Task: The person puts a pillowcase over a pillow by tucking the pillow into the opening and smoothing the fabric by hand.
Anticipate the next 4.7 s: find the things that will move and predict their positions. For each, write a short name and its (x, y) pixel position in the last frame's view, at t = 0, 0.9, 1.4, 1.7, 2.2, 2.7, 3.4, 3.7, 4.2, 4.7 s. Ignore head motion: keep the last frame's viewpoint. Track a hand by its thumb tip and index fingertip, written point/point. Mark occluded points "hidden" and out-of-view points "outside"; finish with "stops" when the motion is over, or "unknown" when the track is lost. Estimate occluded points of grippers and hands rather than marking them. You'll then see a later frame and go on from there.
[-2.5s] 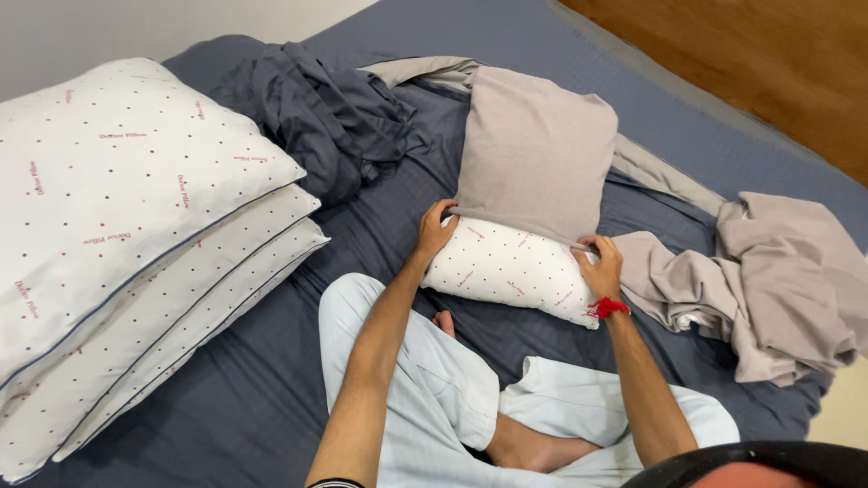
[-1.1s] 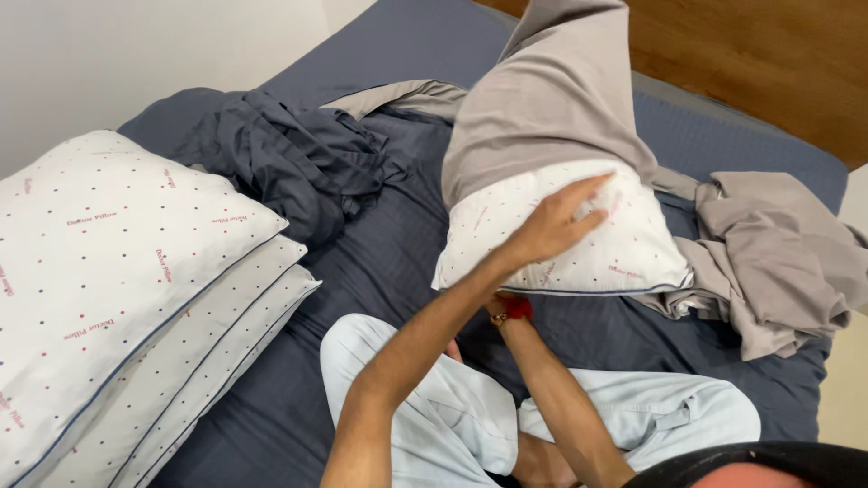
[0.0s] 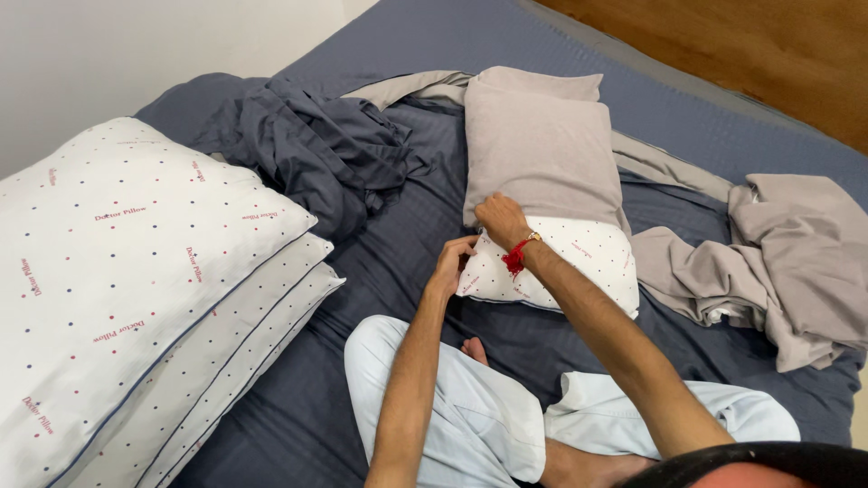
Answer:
white dotted pillow: (556, 264) (554, 275) (543, 275) (555, 273) (555, 285) (548, 295) (529, 269) (618, 257) (543, 284) (536, 298)
grey-beige pillowcase: (540, 149) (537, 158) (535, 159) (542, 157) (542, 167) (539, 170) (550, 156) (602, 102) (535, 178) (540, 180)
left hand: (470, 253)/(485, 238) (492, 252)/(494, 246) (512, 245)/(512, 239) (529, 243)/(533, 228) (548, 254)/(552, 246) (565, 264)/(572, 252) (493, 226)/(498, 217) (692, 229)/(685, 196) (488, 273)/(461, 261) (461, 267)/(462, 266)
right hand: (490, 216)/(487, 216) (519, 252)/(513, 244) (580, 234)/(578, 228) (598, 236)/(604, 226) (609, 249)/(613, 243) (610, 266)/(617, 254) (590, 264)/(605, 240) (552, 269)/(538, 260) (508, 311)/(503, 304) (480, 252)/(479, 252)

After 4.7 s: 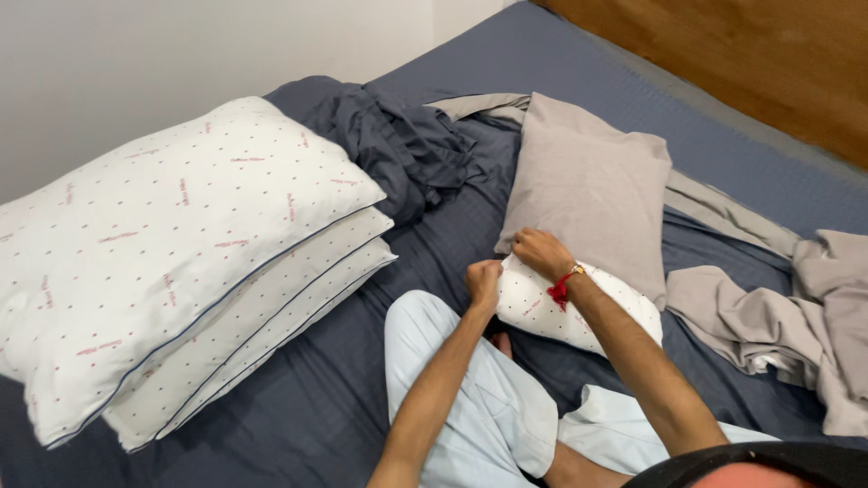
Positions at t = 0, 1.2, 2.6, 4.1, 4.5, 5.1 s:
white dotted pillow: (570, 305) (561, 316) (546, 319) (631, 333) (625, 286) (578, 289)
grey-beige pillowcase: (590, 192) (583, 201) (585, 211) (722, 255) (699, 214) (587, 180)
left hand: (501, 263)/(503, 264) (529, 279)/(534, 267) (602, 309)/(608, 310) (594, 273)/(584, 242) (598, 223)/(597, 202) (524, 264)/(513, 254)
right hand: (522, 251)/(521, 252) (586, 290)/(581, 277) (645, 315)/(644, 303) (750, 342)/(762, 350) (714, 291)/(714, 291) (658, 254)/(670, 238)

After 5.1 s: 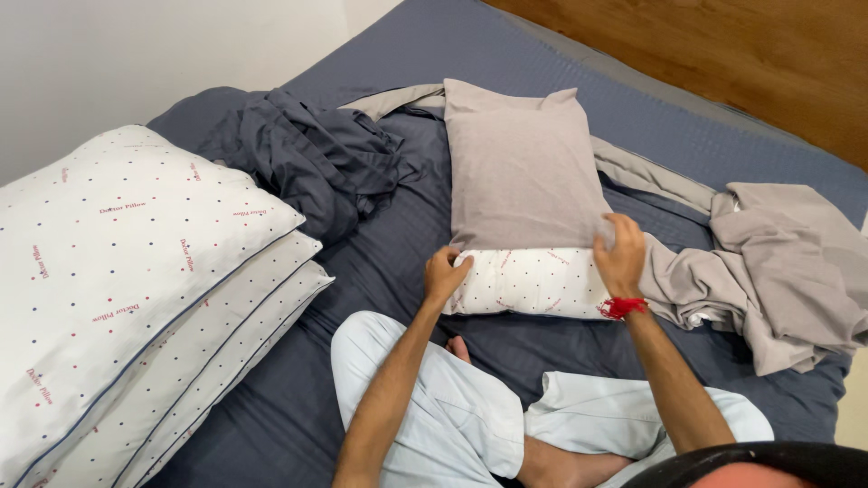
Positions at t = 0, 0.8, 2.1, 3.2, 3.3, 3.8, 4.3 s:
white dotted pillow: (529, 281) (553, 280) (546, 297) (548, 292) (550, 292) (549, 293) (520, 292)
left hand: (473, 262)/(461, 253) (477, 290)/(475, 258) (521, 273)/(520, 266) (545, 263)/(548, 261) (547, 263)/(550, 261) (552, 263)/(557, 260) (579, 261)/(582, 259)
right hand: (599, 235)/(607, 218) (487, 259)/(478, 254) (575, 272)/(573, 262) (587, 263)/(582, 254) (595, 265)/(586, 254) (601, 266)/(593, 253) (599, 261)/(601, 252)

